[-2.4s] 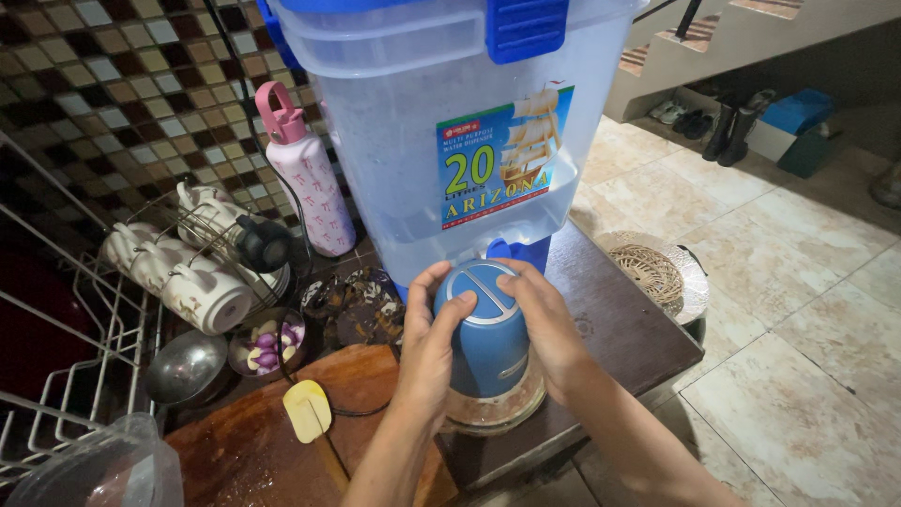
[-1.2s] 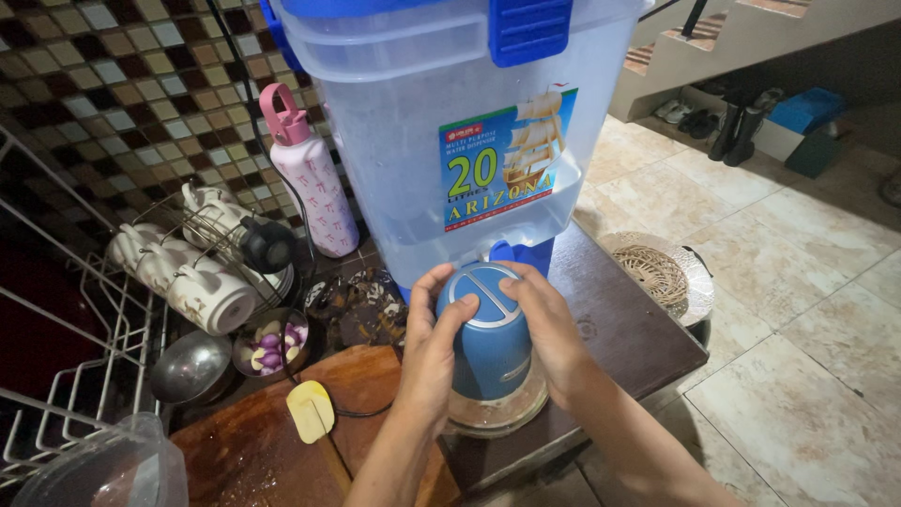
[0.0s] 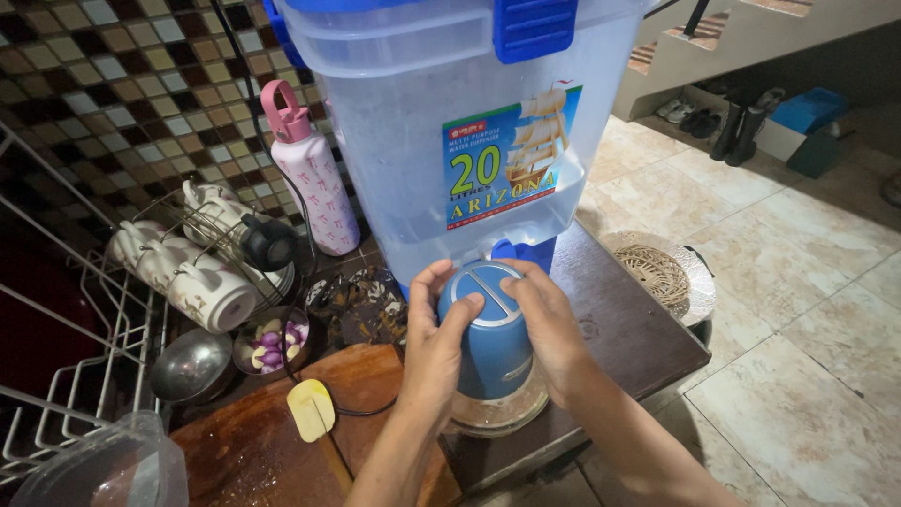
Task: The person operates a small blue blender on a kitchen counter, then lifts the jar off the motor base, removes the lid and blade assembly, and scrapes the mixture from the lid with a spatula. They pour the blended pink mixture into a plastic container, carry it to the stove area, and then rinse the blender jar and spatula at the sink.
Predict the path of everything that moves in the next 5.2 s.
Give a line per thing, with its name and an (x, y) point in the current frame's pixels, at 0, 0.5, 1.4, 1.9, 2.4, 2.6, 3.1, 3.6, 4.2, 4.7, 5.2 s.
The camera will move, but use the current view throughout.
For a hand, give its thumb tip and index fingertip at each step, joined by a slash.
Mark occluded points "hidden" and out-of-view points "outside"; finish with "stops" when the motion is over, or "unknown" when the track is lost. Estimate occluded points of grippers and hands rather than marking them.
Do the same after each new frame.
blue blender motor unit: (489, 331) (487, 327) (492, 318) (474, 338) (320, 255) (275, 244) (227, 273) (235, 279) (311, 278) (614, 239) (765, 230)
left hand: (473, 296)/(451, 263) (473, 294)/(449, 260) (512, 377)/(463, 277) (506, 352)/(450, 243) (401, 237)/(371, 179) (317, 206)/(329, 176) (200, 214)/(283, 193) (164, 235)/(260, 213) (238, 222)/(330, 208) (464, 156)/(510, 138) (575, 203)/(592, 187)
right hand: (511, 281)/(490, 271) (510, 280)/(491, 271) (492, 365)/(501, 265) (482, 330)/(490, 229) (426, 169)/(398, 124) (395, 170)/(372, 120) (364, 185)/(333, 145) (352, 197)/(330, 162) (339, 291)/(375, 167) (550, 239)/(573, 142) (637, 236)/(658, 178)

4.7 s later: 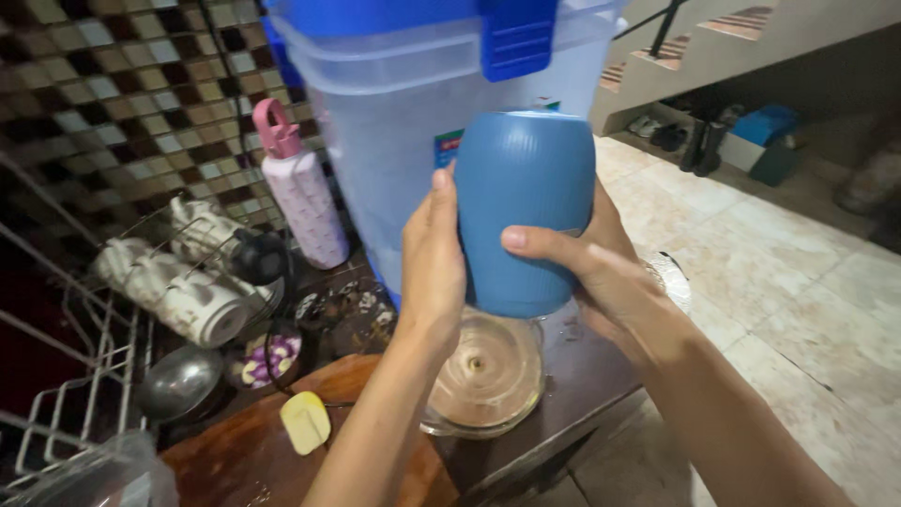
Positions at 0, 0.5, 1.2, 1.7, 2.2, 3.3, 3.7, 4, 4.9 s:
blue blender motor unit: (524, 213) (652, 208) (625, 249) (603, 292) (597, 303) (595, 317) stops
clear plastic blender lid: (474, 366) (474, 366) (474, 366) (474, 366) (474, 366) (473, 353) (468, 310) (478, 293) (478, 287)
left hand: (435, 172)/(475, 156) (537, 210)/(553, 196) (488, 324)/(499, 313) (454, 325)/(452, 312) (433, 341)/(425, 323) (397, 383)/(402, 378) (353, 342)/(366, 336) (340, 318)/(359, 308) (357, 326)/(360, 304)
right hand: (511, 239)/(528, 157) (590, 234)/(607, 185) (572, 282)/(616, 236) (557, 327)/(615, 274) (553, 343)/(615, 286) (534, 332)/(530, 302) (556, 282)/(548, 254) (584, 251)/(570, 227) (582, 269)/(573, 245)

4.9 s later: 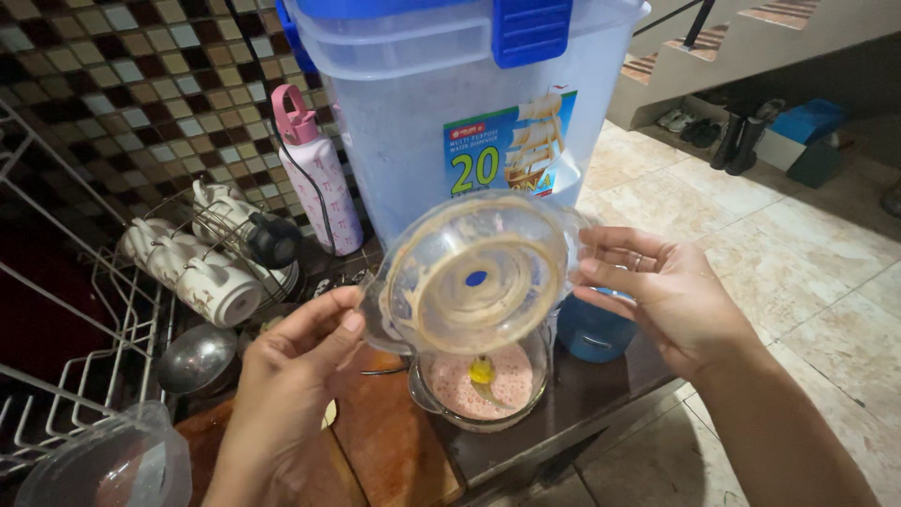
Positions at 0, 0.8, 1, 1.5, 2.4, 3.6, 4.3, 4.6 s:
clear plastic blender lid: (474, 276) (488, 301) (479, 298) (466, 272) (453, 260) (334, 275) (296, 288) (312, 296)
yellow spatula with wooden handle: (328, 413) (328, 413) (328, 413) hidden hidden hidden (301, 406) (338, 383)
left hand: (357, 310)/(363, 289) (361, 316)/(384, 292) (343, 301)/(410, 263) (313, 276)/(380, 257) (316, 275)/(374, 249) (175, 312)/(250, 271) (119, 336)/(210, 291) (150, 331)/(232, 290)
right hand: (591, 266)/(584, 241) (608, 249)/(607, 230) (601, 246)/(602, 223) (534, 320)/(517, 310) (343, 463)/(336, 451) (349, 480)/(343, 459) (389, 409)/(358, 385) (420, 383)/(413, 365)

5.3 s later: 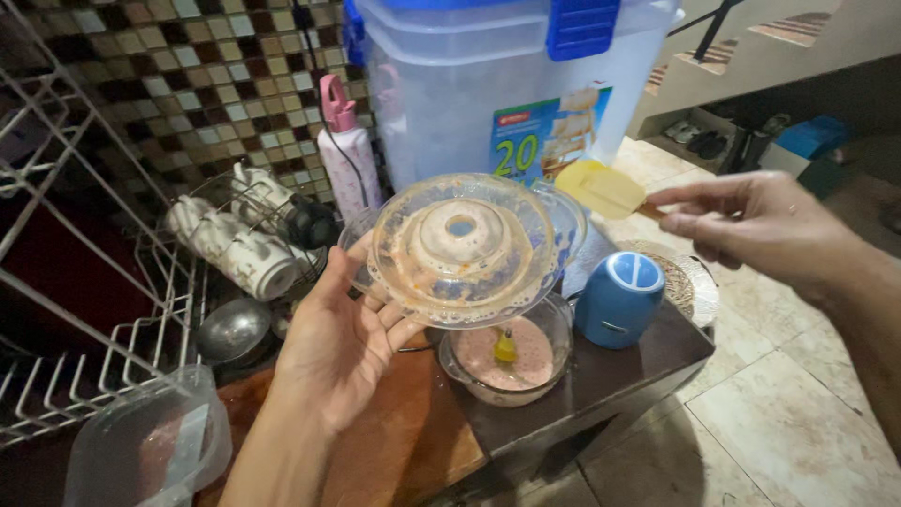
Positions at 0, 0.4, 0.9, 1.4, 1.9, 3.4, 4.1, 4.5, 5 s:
clear plastic blender lid: (462, 248) (488, 248) (496, 253) (513, 268) (516, 278) (516, 278) (526, 277) (519, 276) (517, 274)
yellow spatula with wooden handle: (601, 189) (581, 142) (541, 178) (520, 220) (526, 236) (553, 248) (514, 270) (500, 295) (530, 307)
left hand: (334, 246)/(388, 234) (380, 235)/(425, 224) (406, 240)/(440, 225) (431, 246)/(457, 237) (438, 251)/(466, 245) (437, 252)/(463, 242) (459, 249)/(484, 240) (447, 250)/(472, 240) (440, 248)/(468, 239)
right hand: (665, 225)/(650, 207) (658, 193)/(646, 162) (611, 194)/(598, 176) (593, 216)/(571, 205) (593, 233)/(570, 224) (605, 284)/(597, 266) (578, 270)/(551, 258) (572, 299)/(542, 281) (599, 305)/(570, 296)

